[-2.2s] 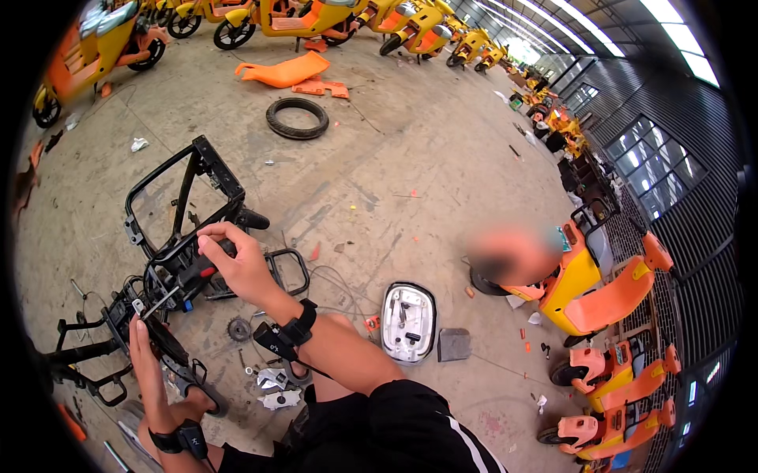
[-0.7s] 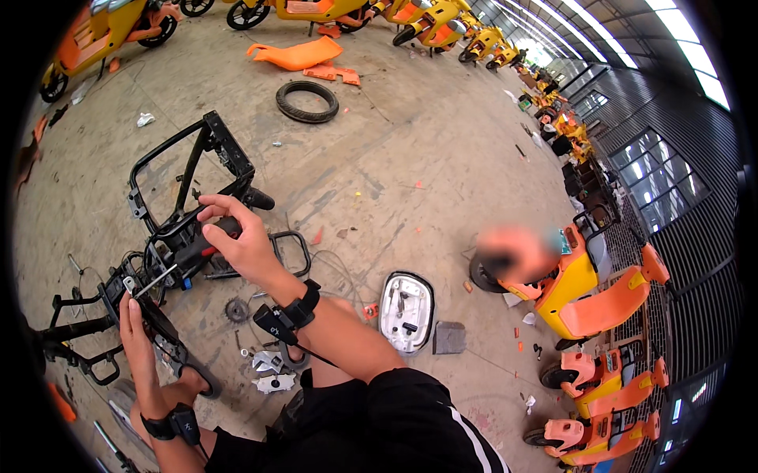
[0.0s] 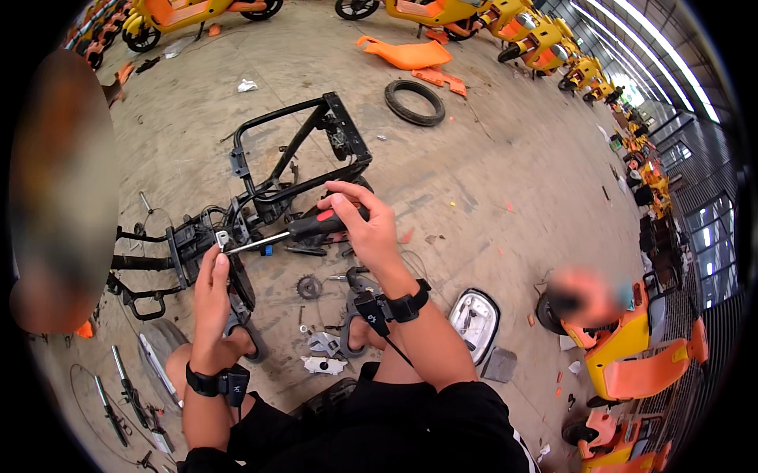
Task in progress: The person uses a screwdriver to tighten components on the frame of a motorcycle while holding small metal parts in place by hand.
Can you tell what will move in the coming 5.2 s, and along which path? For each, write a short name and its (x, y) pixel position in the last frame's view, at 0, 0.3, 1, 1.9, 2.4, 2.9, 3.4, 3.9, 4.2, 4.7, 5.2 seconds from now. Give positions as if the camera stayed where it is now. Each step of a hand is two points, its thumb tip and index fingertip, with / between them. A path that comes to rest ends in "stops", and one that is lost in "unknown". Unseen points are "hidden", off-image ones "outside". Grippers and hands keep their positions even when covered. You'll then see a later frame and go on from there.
left hand: (219, 255)/(223, 243) (219, 253)/(225, 242) (222, 253)/(227, 242) (229, 256)/(230, 241) (234, 255)/(233, 241) (232, 256)/(233, 243) (231, 255)/(233, 241) (228, 254)/(231, 242) (231, 254)/(231, 241) (235, 256)/(233, 242) (226, 253)/(228, 240)
right hand: (333, 204)/(328, 185) (336, 199)/(327, 182) (341, 198)/(335, 179) (349, 198)/(343, 181) (347, 199)/(342, 188) (344, 206)/(345, 181) (346, 201)/(345, 176) (339, 205)/(341, 178) (342, 205)/(342, 178) (344, 200)/(348, 171) (343, 212)/(341, 176)

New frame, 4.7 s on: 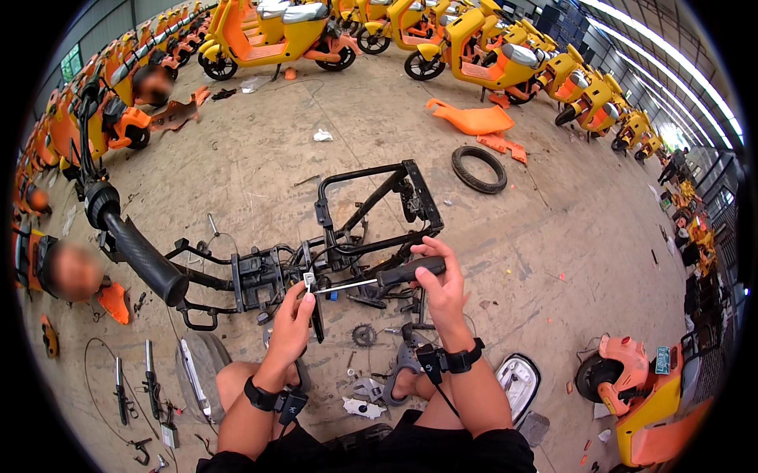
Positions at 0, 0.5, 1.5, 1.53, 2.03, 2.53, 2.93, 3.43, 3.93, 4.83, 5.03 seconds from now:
silver and black metal lever: (310, 287) (302, 285) (309, 288) (308, 287) (300, 283) stops
left hand: (311, 297)/(309, 284) (303, 293)/(304, 282) (307, 296)/(306, 284) (306, 295)/(305, 283) (300, 293)/(298, 278) stops
right hand: (421, 264)/(426, 239) (419, 274)/(420, 243) (420, 265)/(418, 255) (421, 265)/(418, 254) (416, 267)/(415, 250) (412, 273)/(411, 256) (411, 269)/(407, 259) (414, 268)/(410, 254) stops

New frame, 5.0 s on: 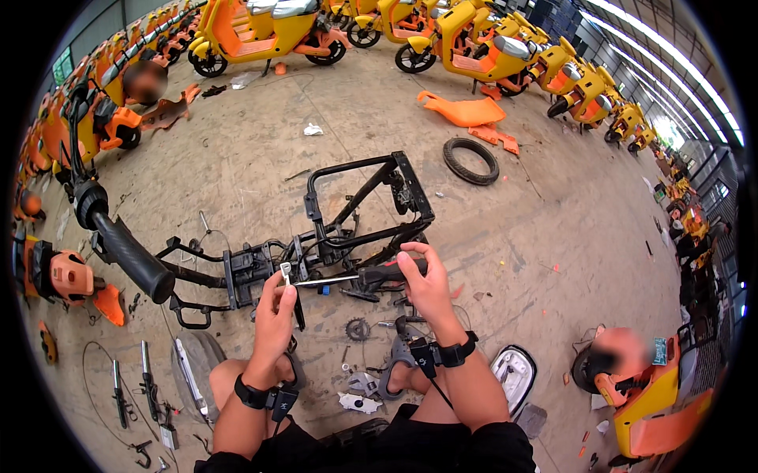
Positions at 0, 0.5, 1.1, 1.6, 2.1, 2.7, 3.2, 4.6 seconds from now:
left hand: (288, 288)/(285, 272) (288, 285)/(286, 271) (294, 285)/(291, 272) (297, 285)/(294, 274) (303, 291)/(292, 273) (304, 289)/(296, 275) (297, 290)/(291, 275) (290, 289)/(284, 270)
right hand: (400, 258)/(404, 245) (399, 266)/(404, 246) (395, 266)/(403, 246) (399, 264)/(407, 247) (398, 268)/(405, 261) (409, 266)/(408, 255) (403, 262)/(401, 258) (398, 273)/(400, 258)

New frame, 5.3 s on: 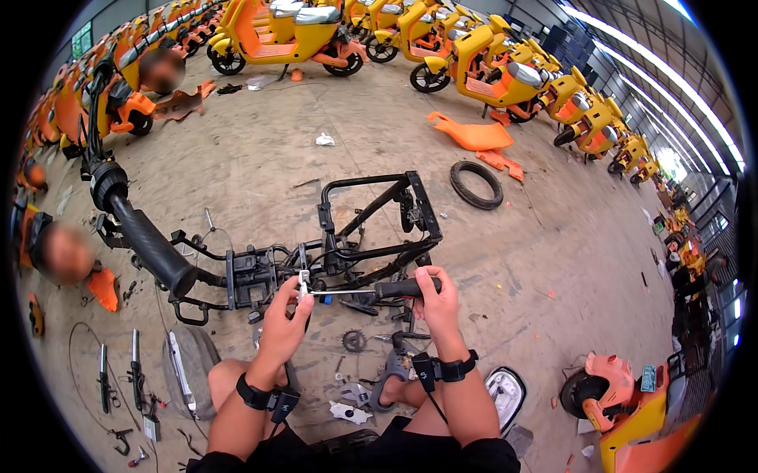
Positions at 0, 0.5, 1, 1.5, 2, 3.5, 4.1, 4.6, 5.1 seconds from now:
right hand: (420, 271)/(417, 275) (417, 275)/(414, 267) (413, 271)/(412, 266) (410, 275)/(407, 269) (414, 275)/(413, 267) (413, 278)/(413, 260) (417, 276)/(418, 255) (419, 277)/(416, 258) (422, 276)/(422, 256)

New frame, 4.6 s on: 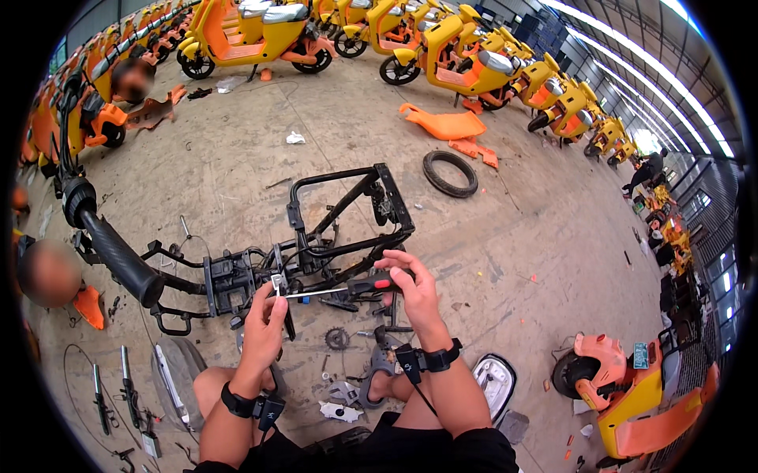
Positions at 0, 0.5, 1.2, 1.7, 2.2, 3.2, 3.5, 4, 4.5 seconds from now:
silver and black metal lever: (278, 290) (283, 290) (293, 296) (291, 296) (284, 294) (290, 295) (292, 296) (284, 292) (280, 292)
right hand: (392, 270)/(387, 251) (395, 269)/(393, 249) (404, 266)/(402, 246) (405, 262)/(403, 246) (401, 271)/(397, 252) (405, 273)/(407, 247) (411, 279)/(413, 244) (405, 266)/(407, 242) (400, 272)/(400, 250)

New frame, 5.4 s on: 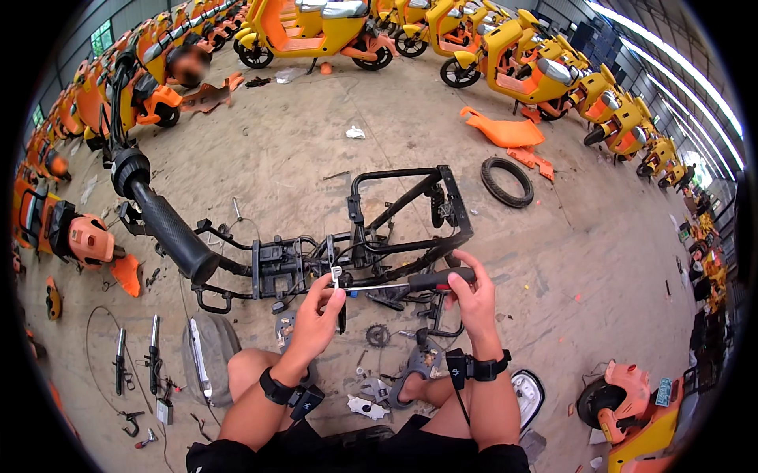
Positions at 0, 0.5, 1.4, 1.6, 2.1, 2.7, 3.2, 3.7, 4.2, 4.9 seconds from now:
silver and black metal lever: (336, 283) (336, 283) (328, 279) (325, 277) stops
left hand: (342, 293)/(336, 277) (341, 293)/(335, 277) (330, 289)/(327, 273) stops
right hand: (456, 272)/(456, 255) (454, 273)/(455, 257) (446, 274)/(447, 260) (445, 274)/(446, 260) (441, 275)/(447, 259) stops

